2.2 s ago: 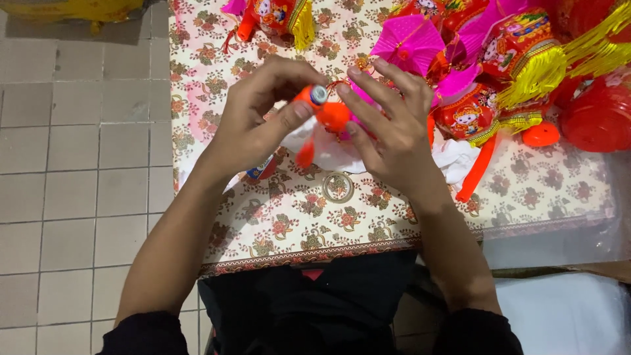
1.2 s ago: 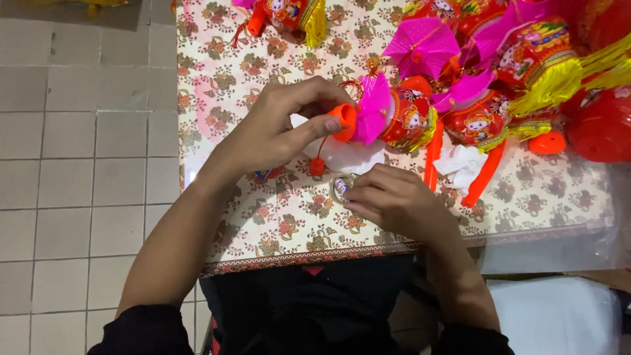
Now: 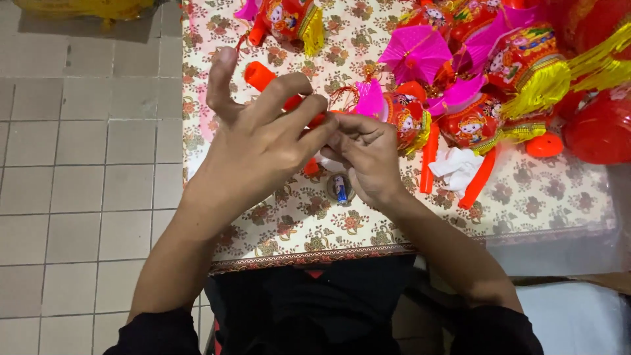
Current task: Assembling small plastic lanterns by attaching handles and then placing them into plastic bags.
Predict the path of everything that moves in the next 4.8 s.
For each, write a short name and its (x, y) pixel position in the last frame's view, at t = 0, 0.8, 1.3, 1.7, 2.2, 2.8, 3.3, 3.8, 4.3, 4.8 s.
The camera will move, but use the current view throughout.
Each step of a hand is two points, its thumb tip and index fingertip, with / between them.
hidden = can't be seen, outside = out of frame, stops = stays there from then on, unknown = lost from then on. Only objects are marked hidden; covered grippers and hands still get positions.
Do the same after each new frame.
orange tube handle: (286, 97) (279, 87) (270, 86) (289, 103) (291, 102) (308, 123) (314, 122) (298, 107) (302, 94) (299, 102)
orange handle tip cap: (312, 168) (312, 168) (312, 168) (307, 155) (353, 109) (343, 118) (344, 118) (349, 118) (361, 113) (363, 115)
blue and white battery: hidden (362, 195) (347, 192) stops
left hand: (321, 111)/(321, 122) (305, 89)/(280, 56) (293, 85)/(288, 58) (308, 102)/(317, 86) (304, 107)/(322, 87) (325, 117)/(323, 112) (328, 121)/(326, 113) (329, 133)/(296, 83) (300, 94)/(287, 27) (280, 85)/(279, 18)
right hand: (332, 135)/(326, 118) (354, 197)/(361, 193) (340, 199)/(340, 187) (311, 175)/(312, 173) (341, 114)/(350, 97) (341, 124)/(354, 113) (342, 125)/(349, 112) (353, 131)/(363, 111) (355, 126)/(376, 105) (354, 130)/(375, 108)

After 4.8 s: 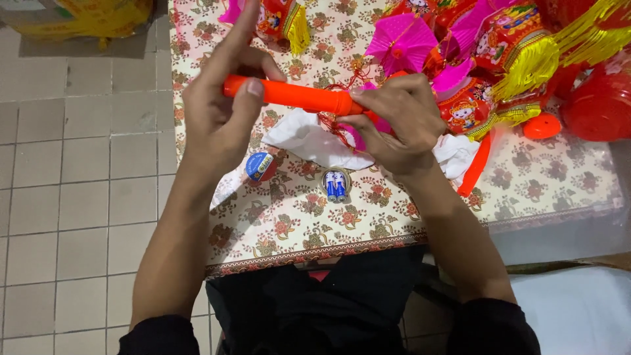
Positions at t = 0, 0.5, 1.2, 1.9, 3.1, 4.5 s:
orange tube handle: (279, 93) (284, 82) (294, 101) (309, 108) (279, 47) (247, 56)
orange handle tip cap: (345, 103) (350, 99) (355, 112) (357, 108) (293, 16) (225, 9)
red lantern with pink roof and yellow fringe: (375, 120) (375, 120) (375, 120) (375, 120) (387, 83) (298, 53)
white wiping tissue: (314, 140) (314, 140) (314, 140) (314, 140) (314, 140) (385, 77)
left hand: (257, 76)/(249, 8) (231, 66)/(247, 15) (265, 80)/(267, 24) (310, 109)/(308, 96) (268, 59)/(282, 78) (285, 59)/(273, 43)
right hand: (339, 119)/(357, 95) (343, 113)/(362, 93) (352, 128)/(363, 105) (359, 121)/(367, 96) (376, 131)/(390, 60) (405, 63)/(419, 53)

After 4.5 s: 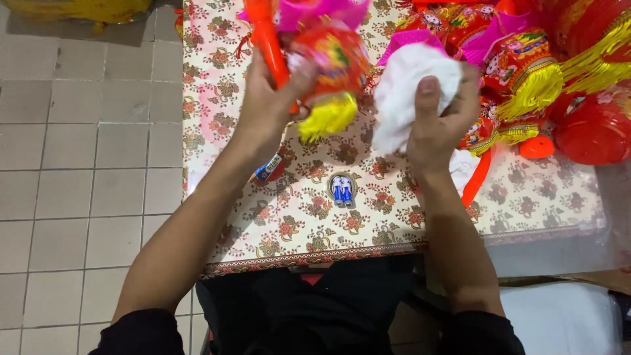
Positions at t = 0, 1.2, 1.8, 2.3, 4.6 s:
orange tube handle: (273, 57) (334, 101) (314, 76) (324, 97) (315, 111)
orange handle tip cap: (258, 10) (333, 67) (300, 31) (314, 55) hidden
red lantern with pink roof and yellow fringe: (327, 59) (374, 106) (370, 93) (366, 107) (362, 111)
white wiping tissue: (412, 91) (434, 100) (413, 81) (410, 83) (390, 118)
left hand: (313, 63)/(298, 47) (380, 136)/(353, 66) (349, 105)/(333, 58) (372, 125)/(347, 74) (342, 104)/(347, 84)
right hand: (429, 78)/(439, 70) (421, 98)/(418, 81) (438, 101)/(416, 54) (411, 92)/(427, 60) (413, 117)/(391, 79)

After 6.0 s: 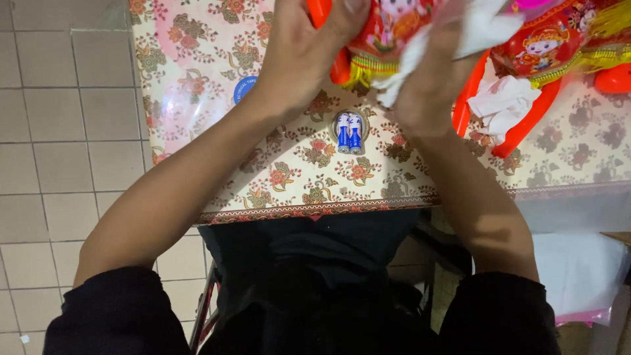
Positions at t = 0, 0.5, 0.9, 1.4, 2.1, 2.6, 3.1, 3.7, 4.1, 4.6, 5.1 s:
orange tube handle: (325, 25) (329, 35) (326, 33) (340, 41) (329, 40) (335, 30) (318, 26) (303, 38) (292, 34) (308, 28) (331, 32)
red lantern with pink roof and yellow fringe: (389, 26) (395, 39) (375, 40) (398, 28) (390, 26) (397, 20) (390, 22) (368, 10) outside (372, 29) (395, 54)
white wiping tissue: (458, 37) (450, 49) (449, 46) (471, 42) (470, 50) (475, 37) (466, 34) (467, 7) (411, 19) (432, 69) (432, 69)
left hand: (353, 9)/outside (359, 29)/outside (370, 27)/outside (394, 43)/(385, 25) (381, 49)/outside (388, 47)/outside (371, 14)/outside outside outside outside (385, 35)/(366, 43)
right hand: (453, 19)/outside (459, 21)/outside (435, 19)/(440, 9) (472, 15)/outside (463, 13)/outside (454, 18)/outside (443, 32)/outside (488, 26)/outside outside (439, 34)/(445, 40) (345, 152)/(350, 125)

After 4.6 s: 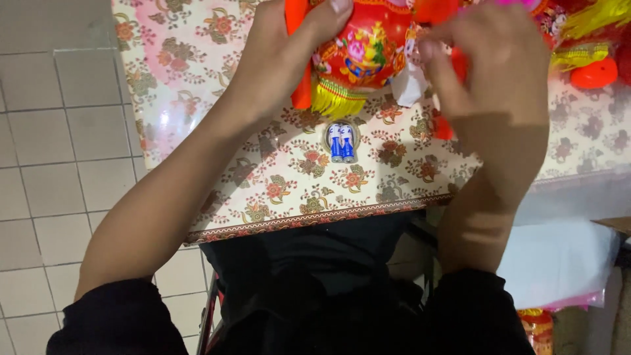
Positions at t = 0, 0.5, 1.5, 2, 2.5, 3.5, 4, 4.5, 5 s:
orange tube handle: (300, 49) (322, 52) (471, 145) (552, 176) outside outside (555, 271) (537, 285) (517, 254)
orange handle tip cap: hidden hidden (510, 78) (616, 118) hidden hidden (619, 252) (589, 287) (542, 259)
red lantern with pink roof and yellow fringe: (361, 47) (384, 69) (506, 180) (594, 205) outside outside (569, 316) (521, 327) (485, 273)
clear plastic bag: (577, 182) (577, 182) (577, 182) (556, 188) (506, 195) (435, 253) (416, 282) (438, 236) (440, 245)
left hand: (341, 7)/outside (374, 53)/(356, 60) (516, 167)/(499, 137) (626, 180)/(598, 146) outside outside (590, 318)/(574, 305) (547, 337)/(515, 307) (525, 296)/(479, 261)
right hand: (424, 45)/(430, 51) (341, 161)/(344, 134) (541, 174)/(555, 162) (544, 209)/(557, 193) (536, 251)/(536, 249) (533, 297)/(527, 300) (514, 292)/(532, 305) (561, 307)/(567, 306) (556, 305)/(604, 340)

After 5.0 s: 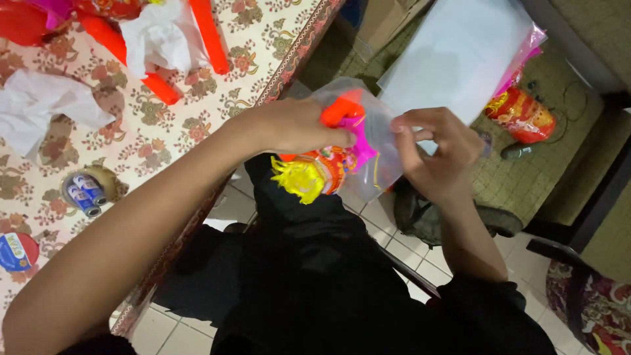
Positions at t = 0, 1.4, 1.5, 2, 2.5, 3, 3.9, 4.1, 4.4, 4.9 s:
orange tube handle: (330, 118) (342, 81) (350, 85) (346, 104) (375, 100) (390, 114) (403, 102) (379, 114) (357, 111) (370, 132)
red lantern with pink roof and yellow fringe: (325, 160) (372, 121) (375, 127) (377, 105) (393, 114) (410, 125) (441, 129) (399, 129) (390, 122) (411, 155)
clear plastic bag: (365, 138) (368, 69) (381, 64) (374, 108) (414, 114) (450, 96) (484, 84) (472, 79) (439, 70) (468, 85)
left hand: (351, 151)/(328, 148) (373, 89)/(319, 34) (381, 96)/(324, 35) (357, 70)/(332, 67) (335, 128)/(349, 110) (399, 79)/(383, 62) (408, 112)/(411, 63) (390, 80)/(383, 69) (370, 71)/(352, 48) (383, 58)/(370, 20)
right hand: (403, 121)/(425, 123) (441, 126)/(420, 99) (442, 124)/(424, 94) (436, 139)/(416, 132) (489, 110)/(475, 114) (579, 131)/(554, 94) (509, 102)/(547, 47) (482, 104)/(510, 63) (457, 112)/(499, 76) (531, 85)/(583, 89)

